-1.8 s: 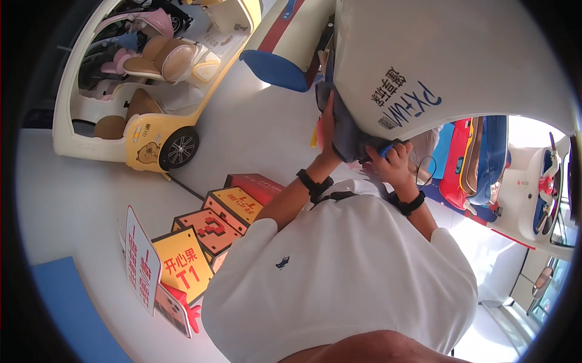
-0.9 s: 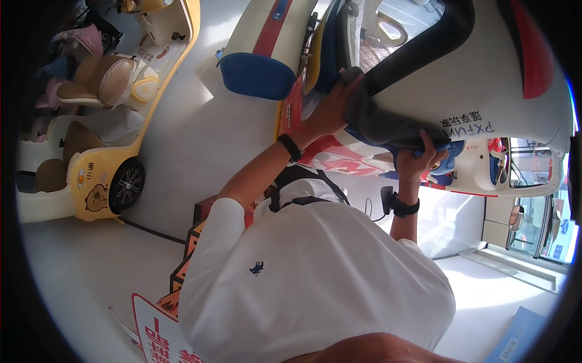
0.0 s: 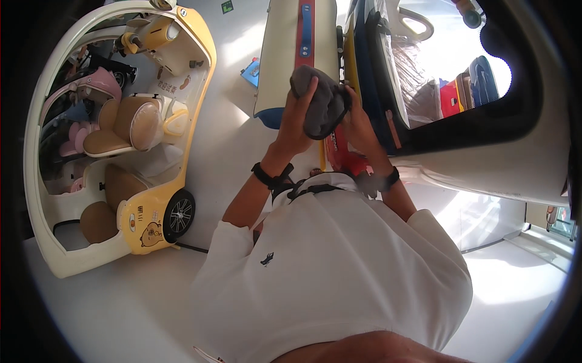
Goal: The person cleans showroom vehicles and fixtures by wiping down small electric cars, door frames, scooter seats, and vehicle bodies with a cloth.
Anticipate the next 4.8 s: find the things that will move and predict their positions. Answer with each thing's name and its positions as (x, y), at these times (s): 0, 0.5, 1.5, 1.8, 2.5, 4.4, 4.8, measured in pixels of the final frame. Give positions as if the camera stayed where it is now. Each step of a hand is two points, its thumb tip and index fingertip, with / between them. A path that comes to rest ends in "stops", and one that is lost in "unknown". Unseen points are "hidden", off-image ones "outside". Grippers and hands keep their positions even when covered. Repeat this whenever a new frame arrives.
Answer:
blue and gray cleaning cloth: (321, 102) (312, 83) (317, 86) (301, 103) (327, 67) (112, 142) (104, 145)
left hand: (322, 113)/(315, 77) (291, 80)/(285, 58) (303, 70)/(287, 48) (278, 110)/(279, 76) (308, 73)/(304, 46) (109, 141)/(107, 144) (102, 149)/(107, 154)
right hand: (340, 113)/(347, 89) (333, 72)/(354, 59) (338, 79)/(361, 71) (317, 122)/(342, 97) (356, 87)/(368, 75) (124, 141)/(115, 142) (116, 153)/(105, 155)

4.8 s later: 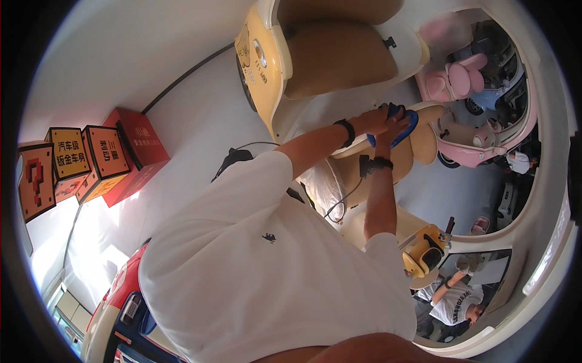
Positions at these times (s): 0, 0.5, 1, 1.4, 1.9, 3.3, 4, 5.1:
blue and gray cleaning cloth: (400, 123) (343, 123) (282, 45) (297, 65) outside outside outside (288, 22)
left hand: (396, 122)/(388, 113) (348, 116)/(336, 113) (297, 66)/(285, 59) (297, 96)/(297, 78) outside outside outside (284, 24)/(293, 29)
right hand: (375, 115)/(395, 105) (326, 123)/(340, 110) (283, 57)/(302, 42) (294, 74)/(313, 58) outside (341, 28)/(354, 33) (355, 27)/(388, 50) (329, 27)/(326, 38)

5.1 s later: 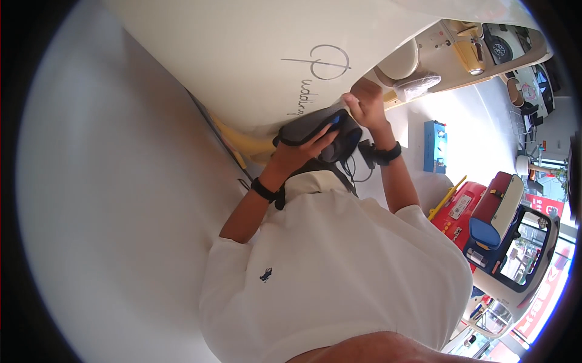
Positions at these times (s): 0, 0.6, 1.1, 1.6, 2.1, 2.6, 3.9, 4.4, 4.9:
blue and gray cleaning cloth: (320, 132) (322, 110) (344, 117) (393, 98) (399, 82) (401, 77) (495, 215) (500, 200) (505, 198)
left hand: (321, 137)/(340, 128) (329, 123)/(334, 104) (350, 118)/(352, 107) (388, 101)/(387, 90) (393, 88)/(390, 73) (395, 86)/(405, 78) (489, 199)/(494, 206) (492, 199)/(500, 198) (498, 193)/(504, 194)
right hand: (352, 89)/(349, 91) (338, 122)/(339, 113) (361, 122)/(357, 109) (397, 110)/(397, 94) (393, 85)/(395, 70) (398, 92)/(399, 81) (493, 215)/(497, 225) (499, 201)/(504, 209) (504, 197)/(509, 205)

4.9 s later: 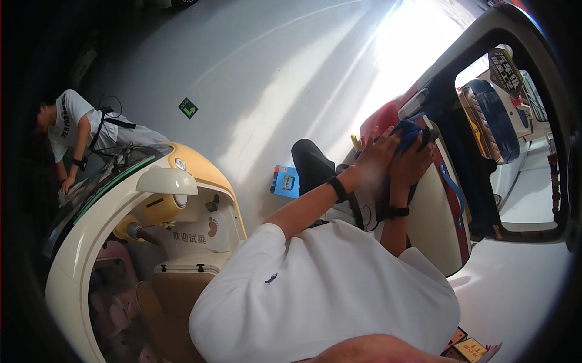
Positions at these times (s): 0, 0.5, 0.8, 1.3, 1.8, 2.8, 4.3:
blue and gray cleaning cloth: (408, 138) (319, 87) (314, 89) (285, 58) (240, 26) (150, 52) (95, 96)
left hand: (393, 156)/(398, 135) (331, 96)/(321, 85) (304, 82)/(302, 90) (285, 49)/(285, 53) (229, 37)/(226, 40) (146, 50)/(143, 54) (85, 104)/(88, 103)
right hand: (405, 141)/(424, 132) (326, 80)/(324, 77) (312, 71)/(314, 79) (290, 61)/(292, 61) (256, 16)/(252, 17) (159, 46)/(158, 48) (98, 93)/(96, 99)

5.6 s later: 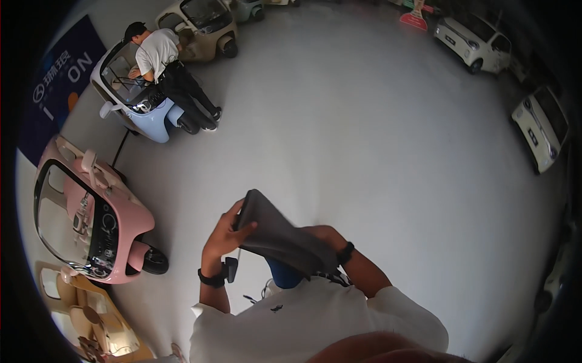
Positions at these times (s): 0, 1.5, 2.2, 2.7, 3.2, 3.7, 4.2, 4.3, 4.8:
blue and gray cleaning cloth: (280, 240) (336, 47) (288, 28) (318, 9) (298, 12) (279, 17) (302, 3) (293, 1) (279, 5)
left hand: (258, 227)/(254, 204) (324, 48)/(321, 36) (274, 24)/(279, 27) (298, 11)/(304, 13) (293, 17)/(293, 18) (274, 21)/(273, 20) (295, 7)/(293, 6) (287, 3)/(284, 3) (289, 4)/(289, 2)
right hand: (297, 240)/(292, 238) (350, 50)/(351, 48) (307, 33)/(305, 30) (309, 17)/(311, 16) (298, 9)/(297, 7) (282, 11)/(285, 12) outside (295, 2)/(297, 2) (277, 9)/(275, 9)

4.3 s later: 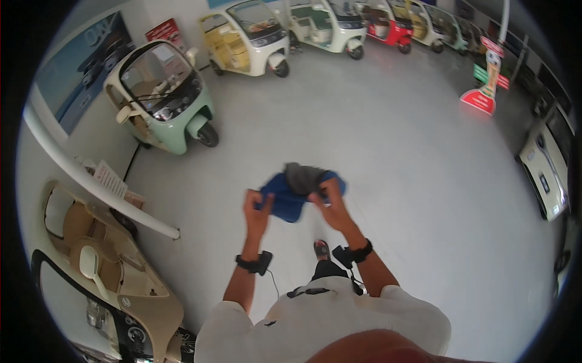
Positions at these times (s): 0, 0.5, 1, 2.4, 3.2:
blue and gray cleaning cloth: (296, 189) (242, 171) (275, 105) (215, 79) (195, 70)
left hand: (276, 197)/(264, 205) (279, 173)/(276, 168) (286, 118)/(292, 116) (219, 78)/(216, 76) (197, 75)/(193, 75)
right hand: (310, 200)/(316, 190) (240, 190)/(234, 184) (267, 107)/(266, 104) (215, 79)/(210, 74) (205, 65)/(199, 64)

